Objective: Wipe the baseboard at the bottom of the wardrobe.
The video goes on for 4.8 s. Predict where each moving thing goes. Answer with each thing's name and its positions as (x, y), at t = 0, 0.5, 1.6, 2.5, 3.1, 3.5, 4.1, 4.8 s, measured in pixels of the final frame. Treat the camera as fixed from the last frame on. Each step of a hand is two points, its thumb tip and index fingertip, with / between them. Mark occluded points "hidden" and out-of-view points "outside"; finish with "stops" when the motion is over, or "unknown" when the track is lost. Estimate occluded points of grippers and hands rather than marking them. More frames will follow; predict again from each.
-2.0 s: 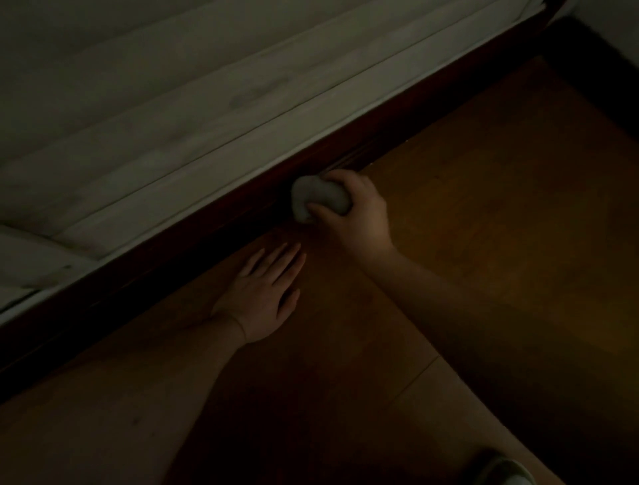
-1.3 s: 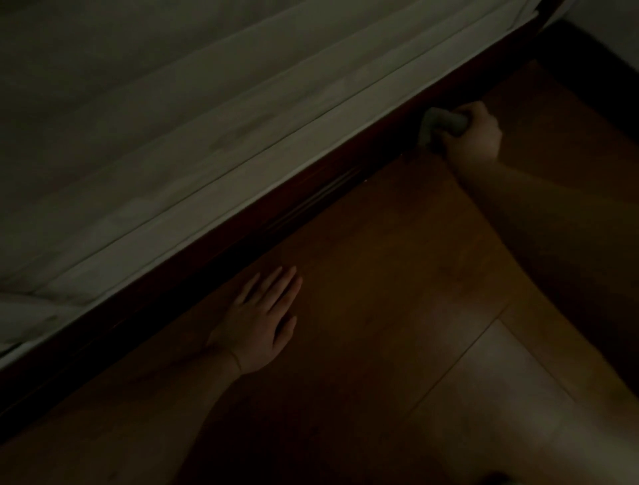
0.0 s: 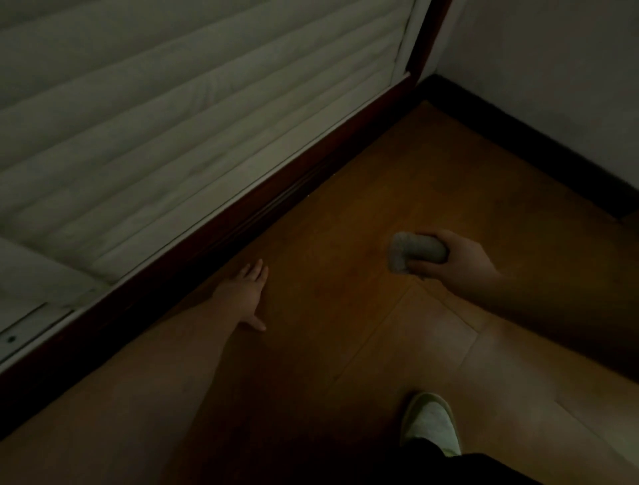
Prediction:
grey cleaning cloth: (413, 249) (352, 211) (348, 208) (319, 196) (374, 149) (307, 197) (385, 129) (334, 163)
left hand: (265, 332)/(266, 264) (264, 317)/(265, 264) (298, 221)/(300, 189) (301, 190)/(311, 152) (302, 189)/(308, 150) (297, 184)/(308, 151) stops
right hand: (408, 263)/(416, 232) (351, 220)/(359, 204) (346, 215)/(356, 200) (321, 203)/(323, 186) (373, 155)/(383, 143) (307, 205)/(308, 185) (383, 133)/(389, 122) (331, 166)/(336, 154)

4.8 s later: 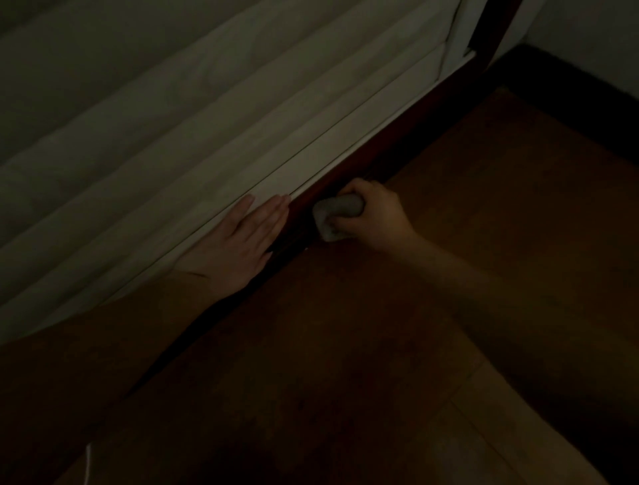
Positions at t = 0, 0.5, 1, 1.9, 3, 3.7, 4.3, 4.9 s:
grey cleaning cloth: (335, 214) (416, 166) (427, 232) (420, 232) (391, 207) (366, 213) (390, 192) (437, 163)
left hand: (274, 251)/(285, 203) (281, 254)/(290, 207) (358, 204)/(366, 152) (368, 179)/(386, 127) (365, 172)/(404, 113) (362, 160)/(399, 116) (352, 180)/(402, 118) (353, 178)/(401, 121)
right hand: (330, 221)/(339, 200) (416, 172)/(429, 154) (419, 239)/(438, 223) (413, 238)/(428, 219) (382, 218)/(406, 199) (361, 225)/(380, 203) (393, 203)/(405, 178) (436, 171)/(455, 154)

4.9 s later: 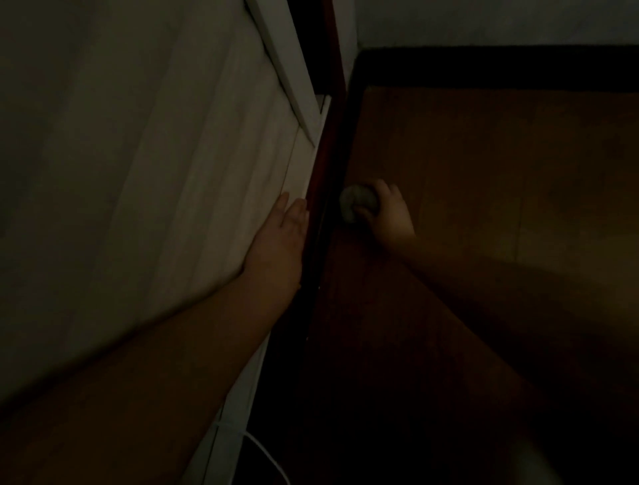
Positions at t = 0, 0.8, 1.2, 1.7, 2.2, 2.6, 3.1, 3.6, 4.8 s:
grey cleaning cloth: (356, 201) (334, 233) (352, 155) (338, 224) (353, 142) (386, 175) (404, 191) (390, 187) (375, 84)
white slatted sliding wardrobe door: (135, 165) (135, 165) (135, 165) (135, 165) (135, 165) (135, 165) (127, 93) (101, 149) (173, 177)
left hand: (300, 278)/(306, 208) (302, 267)/(307, 204) (299, 269)/(305, 208) (297, 268)/(304, 206) (300, 268)/(307, 210) (314, 262)/(308, 191) (339, 161)/(327, 99) (353, 157)/(324, 122) (335, 132)/(320, 102)
right hand: (360, 210)/(365, 185) (339, 242)/(338, 215) (356, 160)/(365, 143) (341, 234)/(344, 208) (360, 149)/(363, 127) (386, 186)/(396, 158) (406, 202)/(416, 171) (391, 200)/(400, 166) (376, 96)/(392, 70)

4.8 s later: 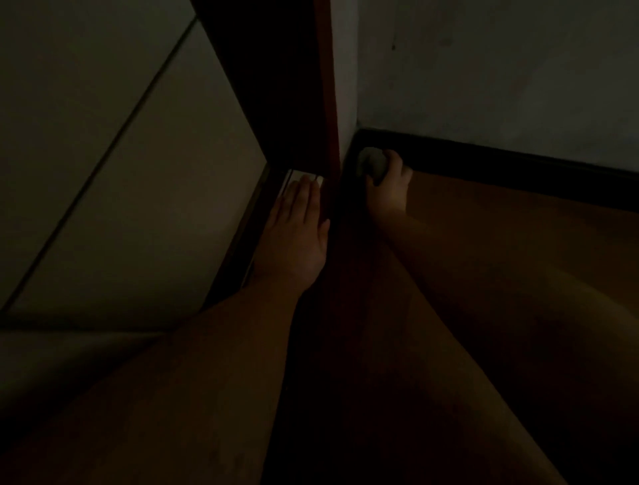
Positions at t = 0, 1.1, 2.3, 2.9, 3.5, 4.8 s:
grey cleaning cloth: (371, 163) (384, 203) (376, 234) (372, 160) (546, 191) (503, 166)
left hand: (324, 217)/(311, 181) (322, 216)/(310, 181) (326, 218)/(311, 180) (329, 222)/(314, 185) (331, 221)/(315, 183) (341, 231)/(331, 196)
right hand: (371, 176)/(390, 152) (382, 223)/(397, 192) (376, 253)/(383, 219) (374, 169)/(380, 153) (547, 200)/(555, 184) (503, 175)/(519, 159)

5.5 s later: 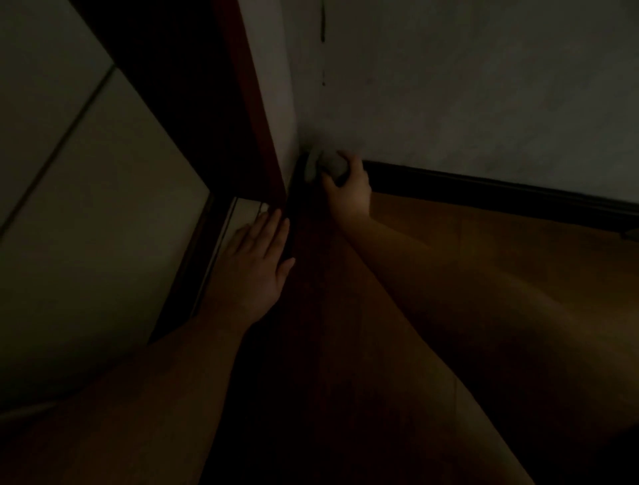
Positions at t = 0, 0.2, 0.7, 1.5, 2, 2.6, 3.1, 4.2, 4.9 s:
grey cleaning cloth: (326, 165) (319, 154) (506, 195) (450, 223) (498, 213) (583, 229) (504, 207) (501, 195) (631, 230)
left hand: (290, 256)/(280, 223) (289, 256)/(280, 225) (290, 254)/(278, 219) (442, 362)/(417, 272) (442, 360)/(415, 273) (442, 362)/(416, 274) (443, 359)/(417, 274) (456, 365)/(424, 275) (455, 367)/(426, 277)
right hand: (324, 174)/(340, 155) (316, 162)/(332, 148) (503, 206)/(520, 198) (452, 233)/(464, 211) (505, 218)/(512, 200) (585, 239)/(606, 224) (508, 215)/(520, 195) (502, 201)/(514, 186) (631, 242)/outside

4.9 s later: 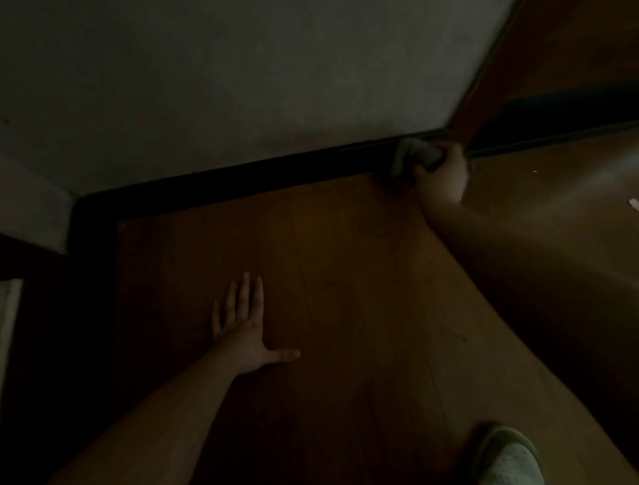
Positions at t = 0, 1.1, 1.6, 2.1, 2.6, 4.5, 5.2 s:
grey cleaning cloth: (415, 157) (443, 164) (391, 273) (353, 341) (280, 376) (246, 385) (232, 391)
left hand: (304, 355)/(257, 275) (301, 356)/(254, 277) (295, 352)/(249, 274) (302, 420)/(277, 342) (263, 465)/(236, 415) (207, 473)/(171, 420) (192, 459)/(161, 424)
right hand: (418, 168)/(432, 151) (455, 168)/(459, 151) (395, 285)/(394, 246) (353, 348)/(353, 311) (289, 385)/(279, 351) (253, 399)/(246, 357) (237, 400)/(234, 364)

